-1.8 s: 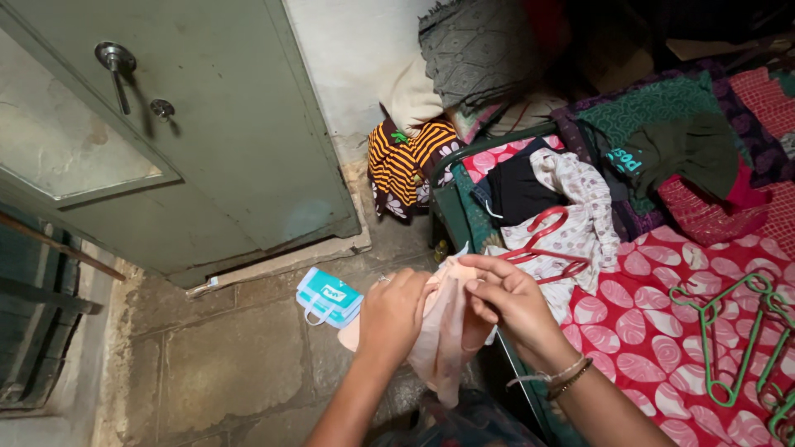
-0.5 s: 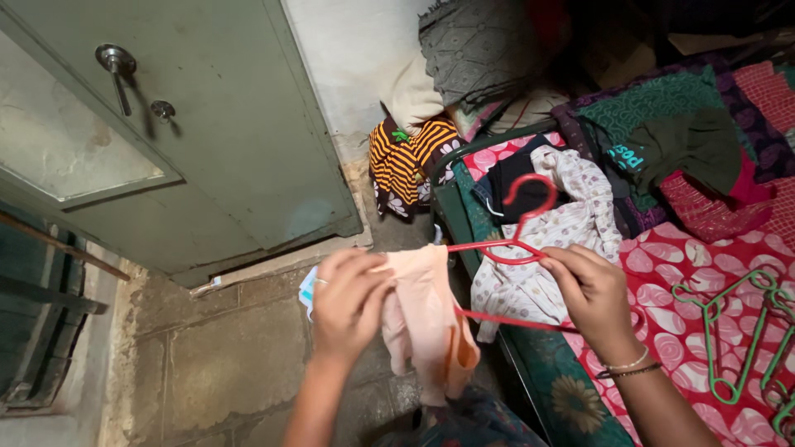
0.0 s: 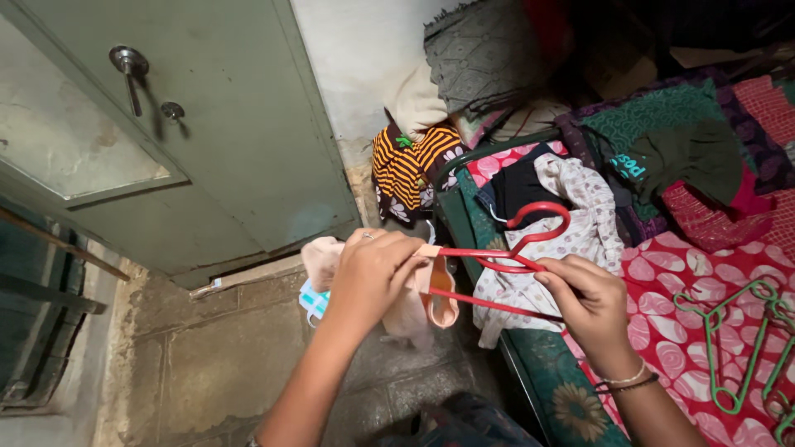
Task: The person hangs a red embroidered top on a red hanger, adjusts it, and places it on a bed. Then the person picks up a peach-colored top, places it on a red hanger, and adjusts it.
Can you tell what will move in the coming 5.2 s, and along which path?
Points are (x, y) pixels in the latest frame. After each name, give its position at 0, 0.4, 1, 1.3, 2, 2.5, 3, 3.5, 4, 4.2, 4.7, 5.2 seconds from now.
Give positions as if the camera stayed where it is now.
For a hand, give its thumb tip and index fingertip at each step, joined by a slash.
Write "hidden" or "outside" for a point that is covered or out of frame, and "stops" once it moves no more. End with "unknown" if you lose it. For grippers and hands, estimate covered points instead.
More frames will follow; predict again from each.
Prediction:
peach top: (404, 304) (412, 309) (389, 322) (384, 292) (451, 284) (500, 296) (508, 282) (520, 242) (542, 227) (525, 220) (478, 201) (462, 230)
red plastic hanger: (509, 267) (499, 267) (472, 241) (447, 224) (465, 228) (533, 226) (535, 196) (558, 132) (571, 124) (556, 101) (490, 78) (534, 105)
left hand: (425, 257)/(420, 246) (441, 274)/(433, 244) (402, 251)/(397, 235) (378, 249)/(378, 225) (395, 268)/(404, 245) (458, 262)/(458, 240) (390, 268)/(386, 255) (347, 215)/(348, 203) (435, 174)/(426, 166) (412, 161)/(406, 150) (360, 146)/(358, 132) (370, 150)/(371, 138)
right hand: (541, 274)/(541, 263) (531, 274)/(528, 264) (459, 319)/(470, 317) (489, 266)/(482, 269) (570, 206)/(569, 211) (587, 225)/(579, 213) (601, 203)/(595, 197) (627, 149)/(618, 142) (657, 136)/(644, 127) (730, 102)/(711, 94) (650, 108)/(648, 101) (571, 108)/(570, 65)

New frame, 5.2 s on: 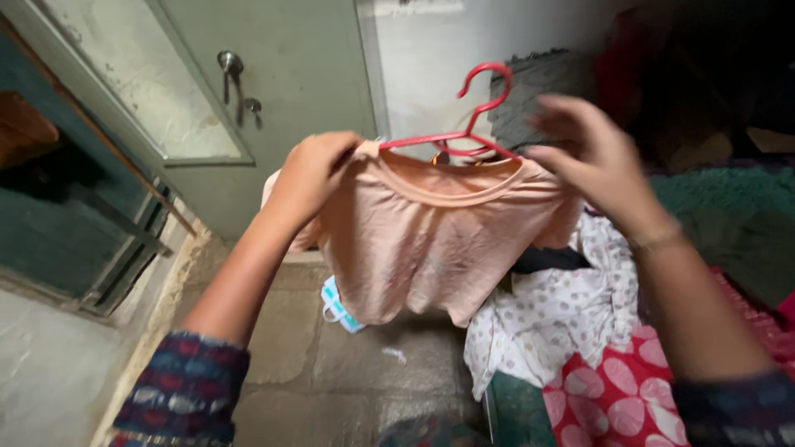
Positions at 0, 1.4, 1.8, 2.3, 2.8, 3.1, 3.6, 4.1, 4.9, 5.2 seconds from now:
peach top: (422, 242) (343, 256) (397, 246) (428, 252) (442, 262) (415, 249) (398, 285) (419, 285) (399, 302) (418, 295)
red plastic hanger: (466, 139) (624, 273) (637, 291) (655, 299) stops
left hand: (355, 155)/(359, 146) (346, 196)/(356, 200) (375, 179)/(383, 179) (384, 181)/(369, 140) (426, 319)/(420, 273) (414, 266)/(426, 274) (399, 232)/(415, 221) (415, 295)/(407, 261) (363, 242)/(392, 244) (411, 267)/(411, 243)
right hand: (542, 154)/(548, 115) (655, 251)/(643, 258) (613, 285)/(617, 279) (474, 279)/(465, 270) (448, 212)/(439, 203) (430, 226)/(424, 218) (415, 332)/(426, 334) (433, 251)/(427, 240) (430, 294)/(441, 277) (442, 270)/(439, 270)

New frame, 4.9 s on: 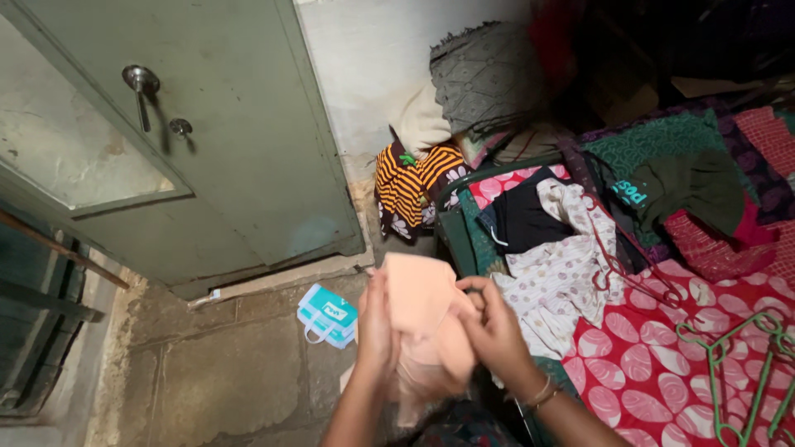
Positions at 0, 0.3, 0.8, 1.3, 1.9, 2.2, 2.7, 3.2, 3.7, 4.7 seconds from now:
peach top: (425, 325) (446, 314) (444, 314) (453, 319) (444, 302) (481, 338) (520, 304) (554, 292) (545, 285) (573, 286)
left hand: (372, 271)/(400, 264) (436, 287)/(426, 260) (417, 280)/(425, 286) (352, 264)/(369, 262) (502, 283)/(522, 289) (444, 262)/(456, 256) (489, 269)/(481, 253) (520, 244)/(533, 240) (520, 271)/(496, 244) (574, 290)/(566, 270)
right hand: (454, 308)/(460, 288) (463, 282)/(457, 281) (484, 278)/(476, 278) (565, 285)/(560, 277) (471, 294)/(463, 289) (482, 283)/(476, 280) (549, 241)/(531, 246) (589, 238)/(564, 235) (589, 242)/(575, 243) (586, 252)/(566, 237)

